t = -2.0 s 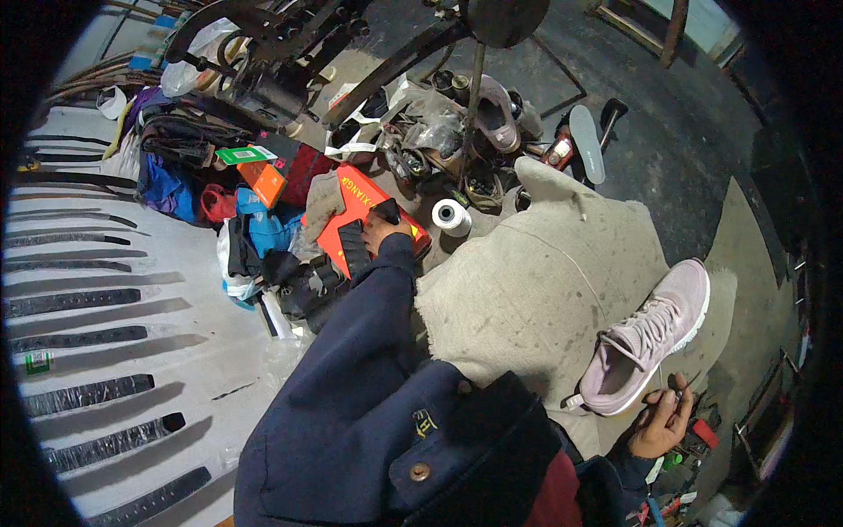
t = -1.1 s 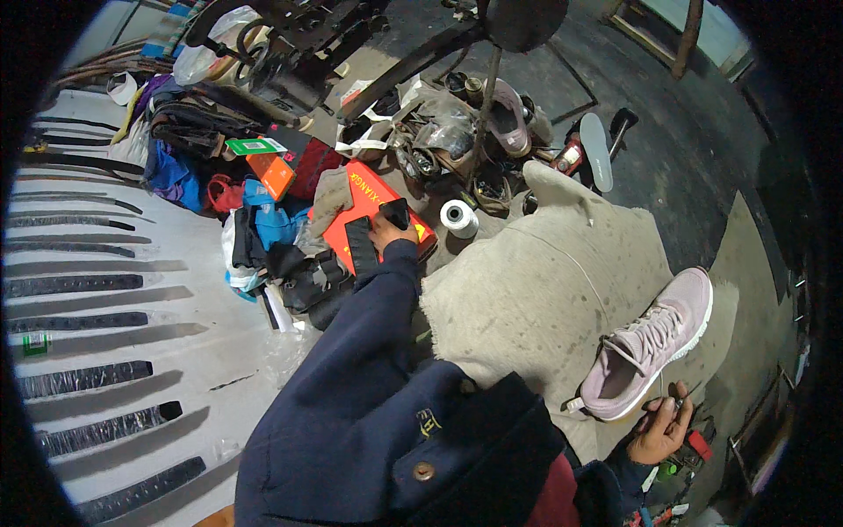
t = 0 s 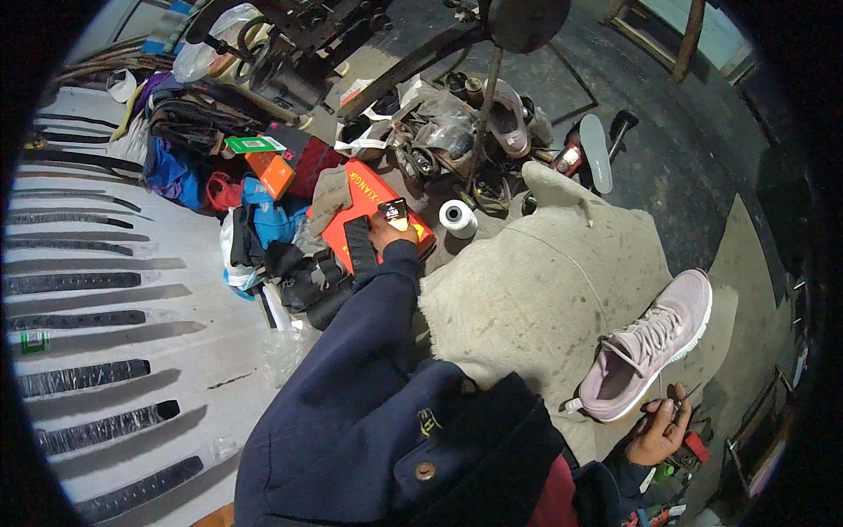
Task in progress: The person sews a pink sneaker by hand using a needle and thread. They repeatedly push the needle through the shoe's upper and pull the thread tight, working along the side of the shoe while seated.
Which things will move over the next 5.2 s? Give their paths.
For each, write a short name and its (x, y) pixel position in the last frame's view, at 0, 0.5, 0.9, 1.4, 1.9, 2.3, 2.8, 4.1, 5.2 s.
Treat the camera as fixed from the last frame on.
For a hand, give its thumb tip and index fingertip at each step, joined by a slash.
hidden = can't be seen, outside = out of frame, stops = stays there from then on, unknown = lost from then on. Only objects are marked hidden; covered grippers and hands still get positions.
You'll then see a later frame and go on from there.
pink sneaker with white sole: (647, 345) (647, 345) (647, 345) (647, 345) (647, 345) (648, 349) (639, 328) (635, 355) (634, 356)
metal stitching awl: (678, 404) (674, 405) (661, 406) (657, 390) (655, 388) (655, 390) (658, 390) (646, 390) (661, 382)
white sewing thread: (585, 278) (660, 384) (647, 383) (638, 371) (636, 366) (635, 365) (644, 374) (611, 298) (611, 298)
left hand: (407, 226)/(378, 215) (404, 226)/(377, 214) (399, 224)/(380, 216) (418, 200)/(402, 186) (553, 387)/(571, 365) (582, 405)/(608, 359) (632, 382)/(635, 346) (625, 401)/(642, 345) (629, 390)/(655, 335)
right hand: (670, 402)/(676, 387) (668, 402)/(675, 388) (653, 400)/(659, 386) (647, 389)/(652, 374) (645, 387)/(652, 370) (647, 394)/(655, 375) (651, 400)/(659, 376) (642, 404)/(656, 372) (663, 389)/(659, 371)

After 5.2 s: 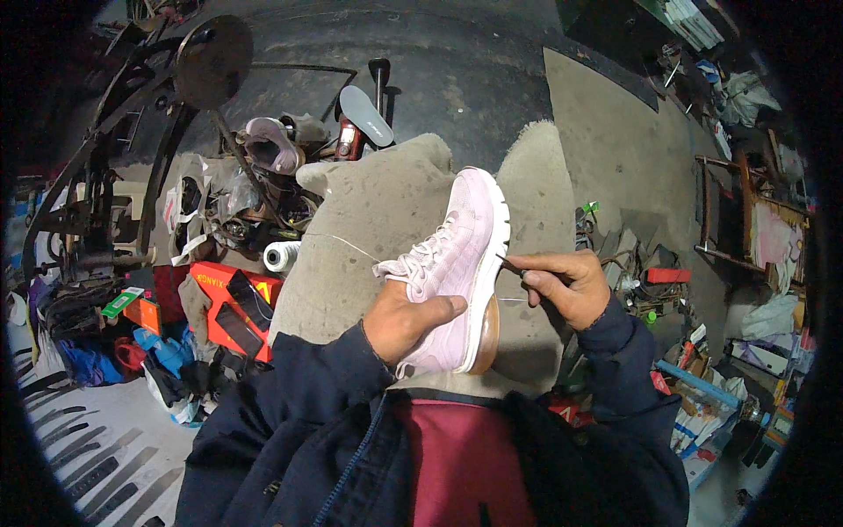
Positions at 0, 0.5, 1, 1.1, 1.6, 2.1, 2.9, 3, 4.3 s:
pink sneaker with white sole: (457, 271) (459, 272) (458, 270) (456, 268) (461, 274) (465, 280) (484, 232) (488, 232) (489, 239)
metal stitching awl: (522, 270) (519, 273) (513, 275) (510, 274) (513, 280) (519, 275) (526, 244) (529, 244) (536, 238)
white sewing thread: (353, 246) (353, 246) (353, 246) (353, 246) (353, 246) (353, 246) (353, 246) (355, 247) (414, 268)
left hand: (464, 308)/(469, 238) (458, 309)/(465, 250) (444, 318)/(454, 266) (442, 317)/(452, 268) (448, 321)/(460, 269) (458, 320)/(469, 270) (479, 298)/(474, 254) (472, 298)/(468, 260) (432, 282)/(421, 263)
right hand: (529, 275)/(512, 262) (522, 276)/(508, 271) (509, 282)/(497, 276) (506, 281)/(494, 277) (503, 285)/(494, 284) (507, 281)/(500, 284) (527, 250)/(519, 248) (530, 250)/(522, 246) (533, 245)/(528, 235)

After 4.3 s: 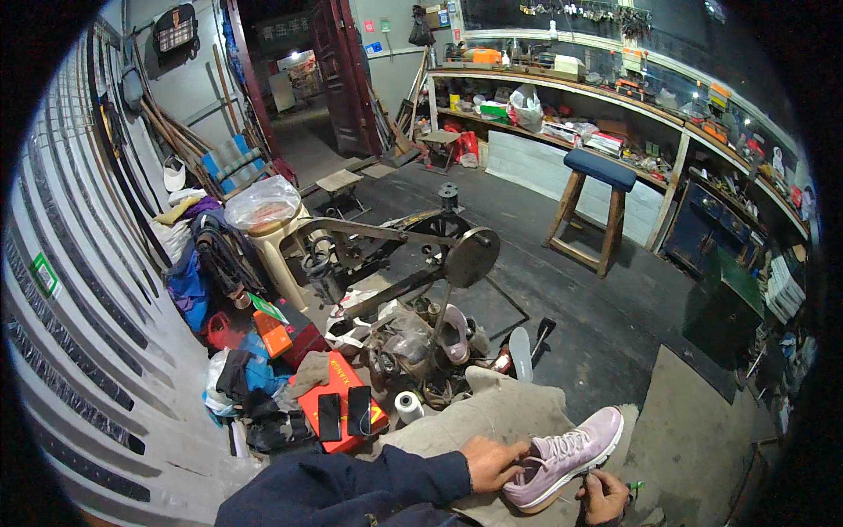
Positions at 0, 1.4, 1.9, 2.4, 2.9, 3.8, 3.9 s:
white sewing thread: (516, 455) (511, 455) (519, 467) (531, 462) (508, 435) (501, 431) (502, 429)
left hand: (520, 469)/(519, 456) (559, 400)/(570, 379) (511, 470)/(512, 458) (509, 452)/(507, 459) (547, 487)/(556, 463) (555, 481)/(570, 456) (549, 488)/(570, 456)

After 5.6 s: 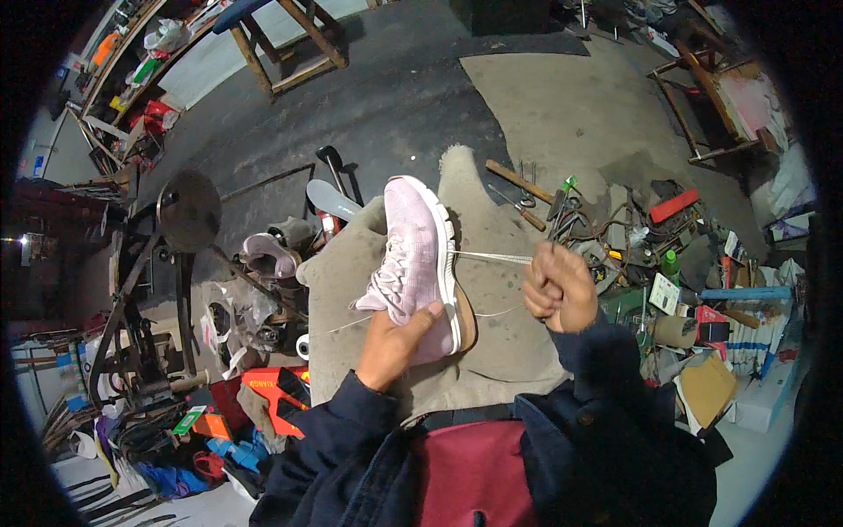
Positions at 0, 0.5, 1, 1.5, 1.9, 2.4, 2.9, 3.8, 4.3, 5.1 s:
pink sneaker with white sole: (419, 269) (421, 266) (421, 267) (419, 267) (417, 267) (417, 267) (425, 294) (425, 300) (432, 293) (426, 293)
metal stitching awl: (540, 263) (523, 292) (529, 291) (526, 300) (533, 297) (540, 296) (527, 296) (495, 273) (500, 300) (464, 282)
white sewing thread: (493, 257) (487, 274) (491, 274) (489, 279) (491, 274) (494, 274) (485, 257) (466, 273) (469, 273) (431, 265)
left hand: (435, 305)/(428, 275) (438, 304)/(429, 277) (435, 303)/(426, 275) (428, 299)/(421, 275) (423, 297)/(422, 280) (423, 296)/(424, 278) (427, 312)/(437, 299) (216, 405)/(243, 410) (446, 305)/(460, 281) (424, 272)/(419, 266)
right hand: (533, 259)/(532, 276) (529, 293)/(525, 316) (546, 283)/(541, 318) (541, 296)/(535, 328) (565, 288)/(553, 326) (573, 284)/(557, 322) (492, 306)/(511, 301) (463, 296)/(482, 277) (505, 286)/(474, 282) (470, 289)/(466, 279)

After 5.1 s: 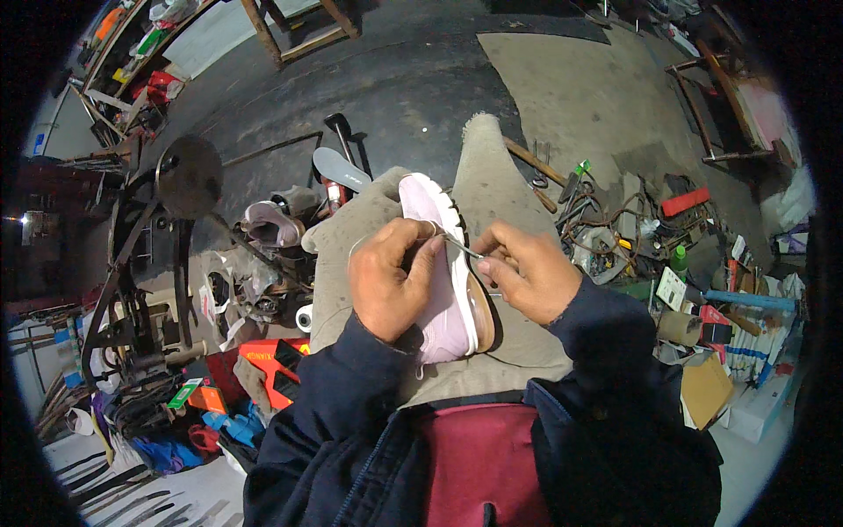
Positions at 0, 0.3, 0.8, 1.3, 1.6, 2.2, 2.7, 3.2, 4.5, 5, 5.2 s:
metal stitching awl: (479, 258) (488, 239) (484, 256) (750, 213) (639, 219) (514, 246) (473, 271) (471, 277) (473, 286) stops
white sewing thread: (445, 237) (469, 241) (453, 246) (557, 214) (506, 222) (416, 217) (372, 323) (352, 336) (380, 348) (352, 338) (353, 341)
left hand: (438, 244)/(433, 238) (442, 272)/(439, 265) (428, 240)/(424, 236) (424, 232)/(418, 232) (427, 230)/(421, 228) (399, 246)/(413, 224) (332, 358)/(343, 340) (307, 371)/(309, 371) (293, 379)/(315, 391) (271, 395)/(270, 394) (303, 389)/(292, 372)
right hand: (486, 265)/(481, 254) (490, 245)/(491, 233) (486, 262)/(486, 248) (766, 211)/(752, 192) (646, 216)/(638, 202) (483, 255)/(486, 266) (459, 281)/(469, 274) (458, 283)/(471, 278) stops

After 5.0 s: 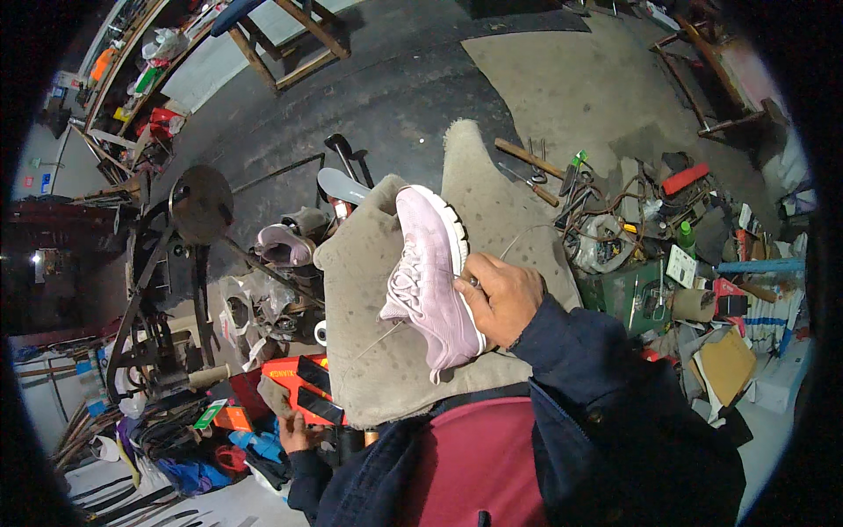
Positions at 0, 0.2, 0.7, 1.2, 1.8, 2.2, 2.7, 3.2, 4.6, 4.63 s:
metal stitching awl: (472, 282) (471, 280) (477, 276) (566, 215) (484, 280) (486, 283) (491, 277) (485, 265) (492, 258) (494, 257)
white sewing thread: (370, 348) (368, 348) (497, 243) stops
left hand: (295, 409)/(293, 408) (322, 396)/(311, 381) (458, 344)/(447, 304) (441, 304)/(440, 275) (444, 308)/(437, 274) (445, 307)/(442, 275) (450, 308)/(448, 278) (448, 305)/(445, 271) (462, 313)/(453, 278) (464, 314)/(459, 281)
right hand: (461, 284)/(473, 280) (461, 284)/(472, 279) (465, 281)/(473, 274) (571, 228)/(560, 198) (501, 290)/(474, 261) (505, 291)/(475, 263) (504, 280)/(471, 263) (495, 267)/(473, 260) (491, 267)/(490, 264) (492, 266)/(490, 263)

